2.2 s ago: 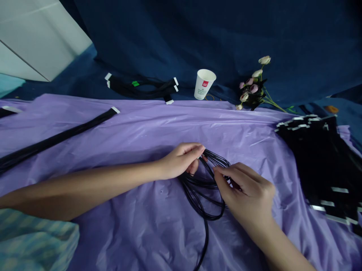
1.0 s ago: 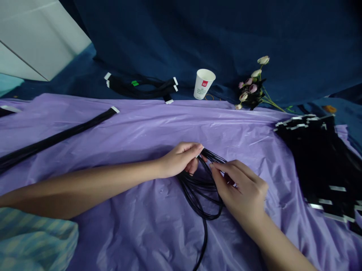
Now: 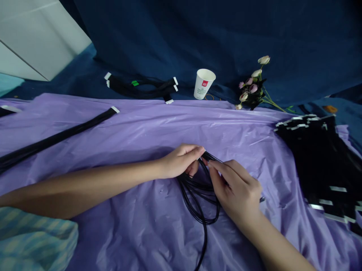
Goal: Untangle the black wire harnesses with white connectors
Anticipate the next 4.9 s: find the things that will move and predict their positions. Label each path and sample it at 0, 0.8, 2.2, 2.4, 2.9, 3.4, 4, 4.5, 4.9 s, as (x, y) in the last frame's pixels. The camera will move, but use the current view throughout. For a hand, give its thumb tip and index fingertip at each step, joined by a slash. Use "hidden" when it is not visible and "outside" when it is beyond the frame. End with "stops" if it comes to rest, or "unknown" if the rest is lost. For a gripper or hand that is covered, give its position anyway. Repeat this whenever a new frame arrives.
black wire harness with white connectors: (203, 185) (208, 174) (207, 172) (207, 172) (208, 174) (207, 177) stops
left hand: (206, 149)/(204, 165) (197, 133)/(201, 150) (195, 132)/(201, 147) (195, 132)/(200, 147) (198, 134)/(201, 150) (200, 138)/(203, 154) (199, 140)/(197, 154) stops
right hand: (213, 168)/(210, 165) (230, 165)/(234, 160) (204, 187)/(205, 192) (218, 188)/(217, 189) (264, 159)/(251, 157) (248, 166)/(243, 160) (225, 172)/(221, 176) (223, 172)/(219, 172) (224, 172)/(220, 171)

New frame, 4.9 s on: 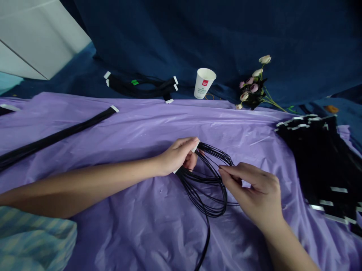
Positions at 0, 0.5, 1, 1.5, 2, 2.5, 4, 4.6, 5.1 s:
left hand: (199, 140)/(197, 154) (200, 139)/(197, 155) (204, 145)/(205, 163) (200, 138)/(202, 156) (197, 134)/(200, 152) (198, 135)/(201, 151) (198, 135)/(198, 151) (200, 138)/(200, 153) (202, 142)/(196, 159)
right hand: (223, 172)/(219, 171) (224, 173)/(220, 167) (219, 172)/(214, 168) (221, 170)/(222, 162) (206, 198)/(207, 200) (208, 198)/(207, 205) (280, 150)/(266, 150) (225, 174)/(224, 175) (219, 175)/(216, 177)

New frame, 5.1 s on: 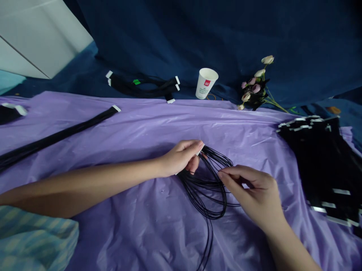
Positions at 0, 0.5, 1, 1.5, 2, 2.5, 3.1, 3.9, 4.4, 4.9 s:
black wire harness with white connectors: (206, 182) (206, 182) (207, 183) (206, 184) (205, 186) (204, 187) (203, 188) (204, 187) (207, 180) (208, 172)
left hand: (205, 142)/(198, 159) (206, 143)/(199, 159) (205, 141)/(205, 159) (204, 140)/(203, 158) (205, 141)/(206, 160) (206, 143)/(207, 163) (208, 146)/(205, 164) (208, 147)/(201, 166) (201, 136)/(201, 153) (196, 129)/(197, 146)
right hand: (221, 176)/(219, 178) (221, 175)/(218, 176) (228, 176)/(221, 175) (224, 175)/(218, 174) (219, 169)/(221, 168) (216, 169)/(216, 169) (213, 172)/(211, 171) (214, 170)/(209, 162) (222, 172)/(231, 176) (209, 188)/(207, 187)

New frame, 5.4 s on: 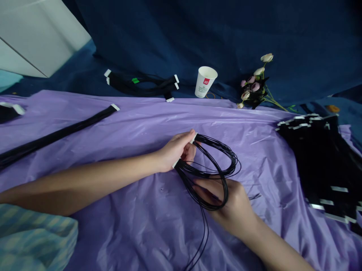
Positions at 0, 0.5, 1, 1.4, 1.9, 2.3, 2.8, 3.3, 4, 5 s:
left hand: (196, 129)/(198, 147) (196, 129)/(200, 147) (197, 128)/(200, 148) (197, 129)/(200, 147) (197, 129)/(199, 146) (197, 130)/(197, 149) (198, 130)/(195, 148) (200, 134)/(202, 149) (202, 136)/(196, 154) (202, 137)/(196, 155)
right hand: (200, 187)/(194, 184) (197, 185)/(192, 184) (195, 184)/(191, 185) (197, 184)/(192, 185) (197, 181)/(197, 185) (209, 191)/(215, 196) (277, 161)/(267, 162) (285, 158)/(271, 160) (227, 171)/(223, 174) (227, 171)/(224, 174)

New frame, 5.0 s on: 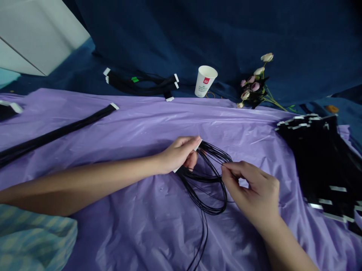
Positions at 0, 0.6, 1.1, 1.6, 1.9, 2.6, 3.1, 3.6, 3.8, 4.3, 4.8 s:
left hand: (202, 137)/(196, 155) (202, 135)/(201, 155) (203, 137)/(201, 156) (206, 141)/(201, 159) (203, 135)/(195, 153) (198, 131)/(195, 149) (199, 132)/(194, 150) (198, 131)/(193, 151) (198, 132)/(193, 151) (198, 132)/(193, 149) (201, 134)/(195, 150)
right hand: (227, 171)/(224, 173) (224, 172)/(221, 169) (220, 169)/(220, 170) (215, 167)/(213, 169) (220, 169)/(223, 170) (202, 191)/(200, 198) (201, 188)/(201, 196) (226, 168)/(223, 171) (262, 161)/(250, 159) (278, 150)/(267, 149) (233, 167)/(232, 173)

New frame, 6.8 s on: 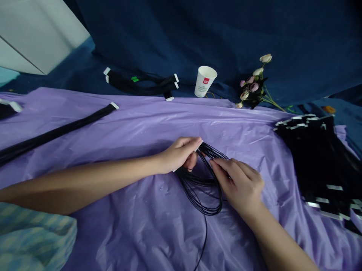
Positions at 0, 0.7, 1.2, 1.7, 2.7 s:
black wire harness with white connectors: (203, 179) (203, 180) (206, 171) stops
left hand: (203, 138)/(198, 155) (206, 141)/(198, 159) (196, 128)/(200, 146) (194, 127)/(190, 147) (197, 130)/(193, 148)
right hand: (214, 165)/(214, 164) (211, 164)/(212, 164) (237, 166)/(236, 173) (221, 196)/(216, 201) (278, 154)/(261, 160)

